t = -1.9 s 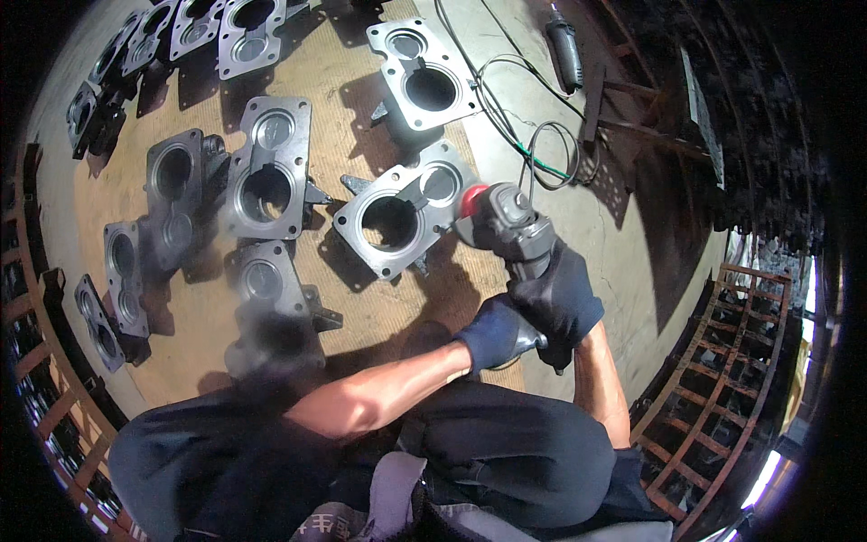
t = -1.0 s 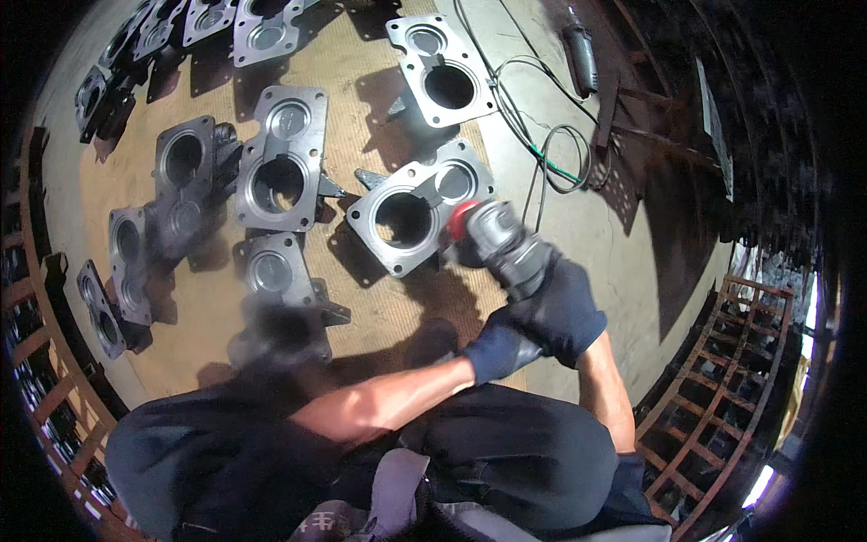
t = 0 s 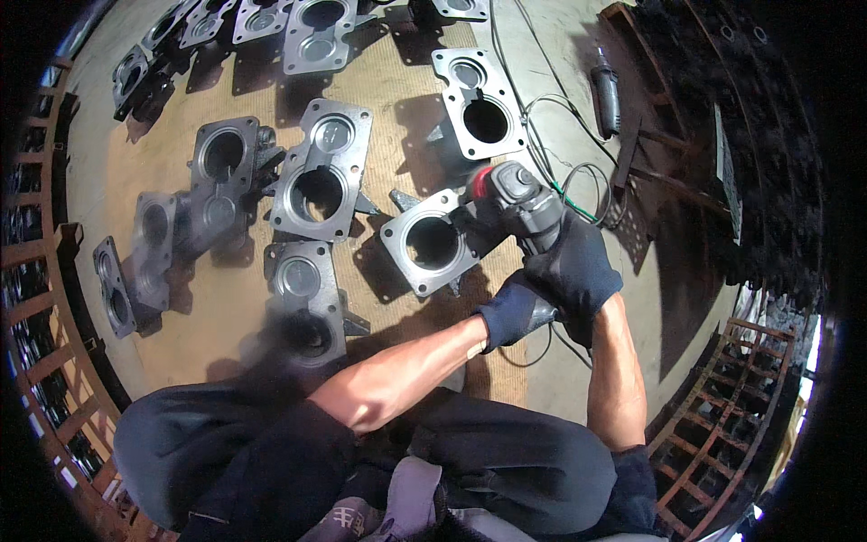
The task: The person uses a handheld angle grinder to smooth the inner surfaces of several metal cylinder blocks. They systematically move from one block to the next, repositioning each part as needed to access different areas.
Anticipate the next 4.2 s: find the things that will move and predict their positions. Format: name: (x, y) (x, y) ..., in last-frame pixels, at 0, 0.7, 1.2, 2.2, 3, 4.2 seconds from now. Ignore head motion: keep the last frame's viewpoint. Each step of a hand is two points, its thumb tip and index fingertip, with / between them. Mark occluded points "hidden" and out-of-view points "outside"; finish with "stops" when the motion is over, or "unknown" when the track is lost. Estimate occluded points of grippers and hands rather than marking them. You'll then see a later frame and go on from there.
angle grinder with red disc: (535, 220) (539, 212) (470, 255) (575, 251) (593, 245) (418, 233)
metal cylinder block: (447, 233) (447, 233) (447, 233) (467, 234) (464, 244) (465, 279)
left hand: (566, 305)/(575, 285) (570, 304)/(574, 288) (528, 323)/(532, 297) (450, 285)/(467, 249) (467, 263)/(464, 247) (498, 289)/(506, 266)
right hand: (530, 257)/(544, 226) (540, 253)/(551, 225) (475, 293)/(490, 254) (557, 281)/(566, 260) (575, 288)/(584, 262) (407, 291)/(421, 244)

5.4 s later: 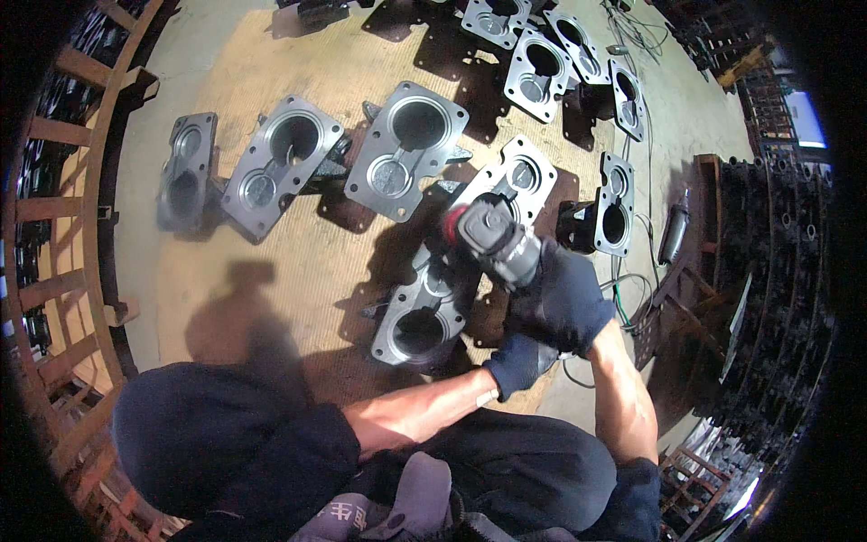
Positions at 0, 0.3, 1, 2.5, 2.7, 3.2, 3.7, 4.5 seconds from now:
angle grinder with red disc: (511, 252) (526, 224) (540, 200) (553, 208) (526, 237) (511, 247) (567, 184) (582, 199)
left hand: (536, 310)/(555, 306) (563, 291)/(571, 284) (571, 291)/(577, 277) (584, 302)/(588, 281) (566, 294)/(573, 288) (552, 289)/(558, 287) (593, 255)/(599, 244) (598, 296)/(590, 279)
right hand: (521, 296)/(536, 262) (527, 260)/(542, 232) (534, 243)/(543, 211) (549, 240)/(558, 216) (533, 267)/(545, 237) (519, 274)/(533, 246) (560, 219)/(571, 190) (579, 232)/(580, 210)

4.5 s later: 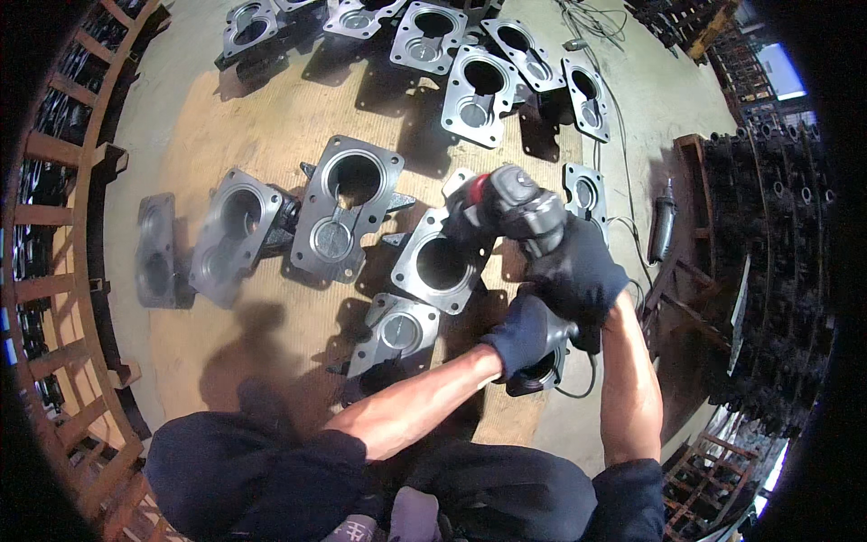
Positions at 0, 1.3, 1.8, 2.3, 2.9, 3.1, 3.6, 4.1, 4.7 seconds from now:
angle grinder with red disc: (536, 220) (514, 193) (498, 198) (511, 195) (541, 233) (530, 268) (540, 244) (544, 221) (539, 272)
left hand: (571, 318)/(562, 299) (448, 294)/(446, 272) (454, 299)/(447, 273) (453, 297)/(448, 273) (497, 331)/(485, 293) (538, 372)/(520, 342) (570, 360)/(565, 338) (585, 321)/(585, 305) (577, 374)/(573, 360)
right hand: (531, 263)/(532, 236) (523, 249)/(527, 221) (511, 251)/(518, 222) (516, 253)/(523, 218) (536, 278)/(542, 246) (531, 305)/(541, 277) (532, 283)/(540, 261) (534, 262)/(540, 244) (528, 325)/(532, 290)

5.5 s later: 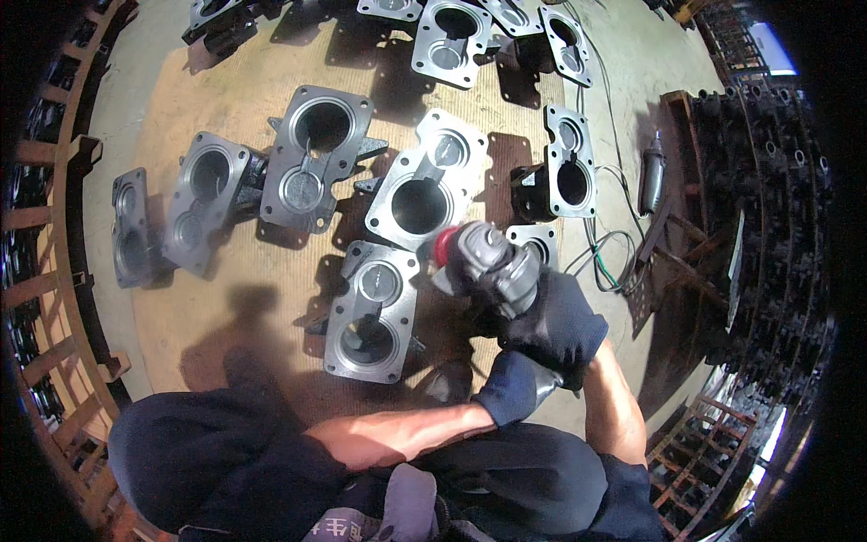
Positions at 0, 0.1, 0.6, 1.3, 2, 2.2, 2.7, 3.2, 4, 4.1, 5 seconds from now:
angle grinder with red disc: (509, 276) (513, 275) (510, 258) (508, 192) (507, 261) (494, 264) (433, 231) (490, 214) (531, 174) (540, 186) (506, 156)
left hand: (558, 360)/(554, 346) (553, 357)/(552, 338) (557, 314)/(564, 296) (556, 274)/(567, 260) (557, 333)/(564, 313) (552, 340)/(555, 320) (499, 285)/(510, 273) (547, 302)/(551, 281) (307, 217)/(323, 165) (339, 229)/(360, 183) (355, 236)/(378, 224)
right hand: (509, 314)/(513, 270) (503, 312)/(509, 269) (506, 294)/(521, 256) (508, 243)/(523, 212) (508, 314)/(521, 277) (497, 313)/(512, 277) (449, 273)/(459, 241) (501, 252)/(512, 225) (512, 211)/(519, 182) (505, 225)/(515, 188) (485, 196)/(501, 184)

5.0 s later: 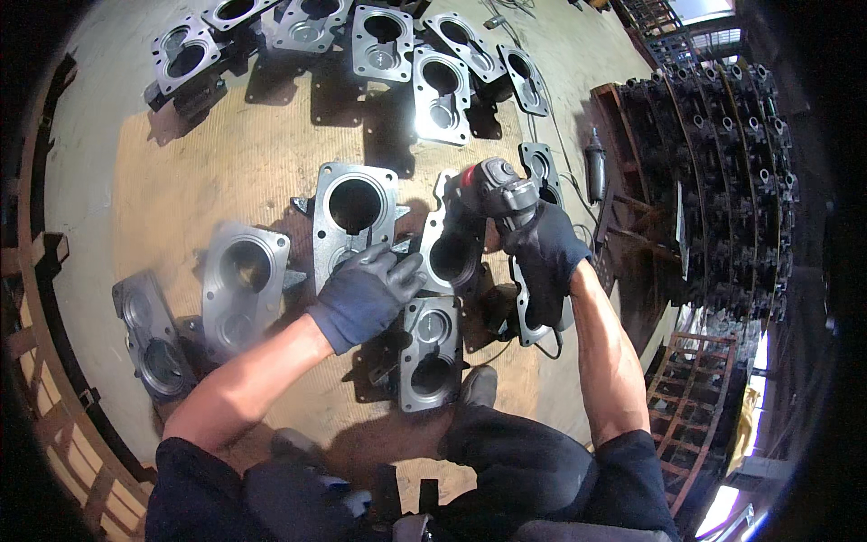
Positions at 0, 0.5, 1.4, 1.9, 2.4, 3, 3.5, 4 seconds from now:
angle grinder with red disc: (512, 203) (483, 190) (505, 311) (509, 318) (526, 339) (507, 357) (482, 343) (479, 338)
metal cylinder block: (431, 352) (431, 352) (419, 358) (396, 366) (395, 357) (401, 351) (395, 353) (389, 369)
left hand: (403, 293)/(418, 277) (399, 286)/(415, 272) (408, 370)/(397, 358) (381, 383)/(366, 366) (382, 377)/(369, 360) (393, 372)/(375, 354) (385, 383)/(363, 365) (374, 391)/(351, 360)
right hand: (504, 239)/(509, 225) (475, 219)/(483, 206) (503, 345)/(509, 317) (507, 358)/(514, 328) (524, 380)/(527, 341) (510, 396)/(512, 358) (488, 384)/(491, 344) (490, 376)/(490, 335)

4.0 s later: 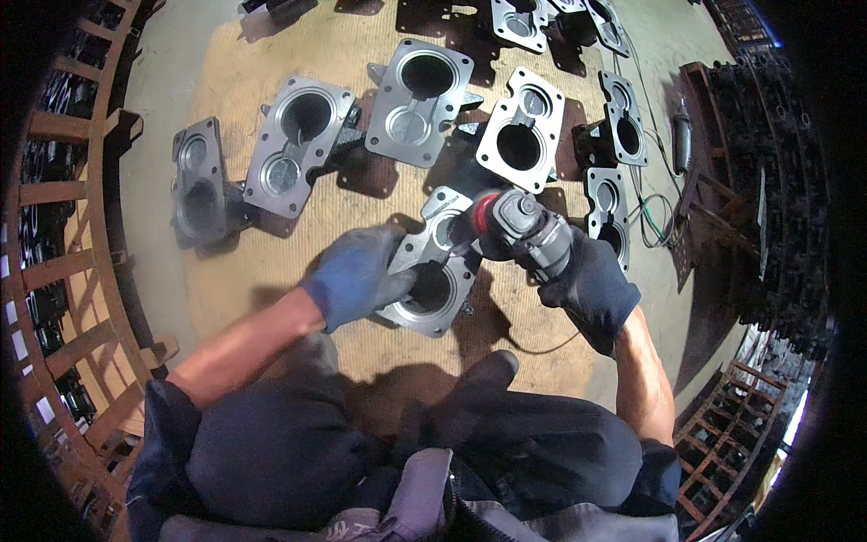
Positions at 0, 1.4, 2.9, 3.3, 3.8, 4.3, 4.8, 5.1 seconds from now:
angle grinder with red disc: (540, 243) (556, 266) (541, 265) (533, 259) (531, 259) (530, 262) (534, 263) (552, 278)
left hand: (410, 282)/(395, 247) (382, 259)/(374, 229) (591, 330)/(595, 310) (592, 328)/(598, 312) (592, 332)/(596, 315) (590, 331)/(593, 313) (582, 336)/(587, 320) (595, 353)/(596, 332)
right hand: (545, 290)/(553, 245) (564, 313)/(575, 272) (555, 308)/(566, 271) (548, 304)/(561, 268) (544, 307)/(558, 266) (542, 309)/(555, 267) (547, 307)/(557, 269) (554, 326)/(569, 281)

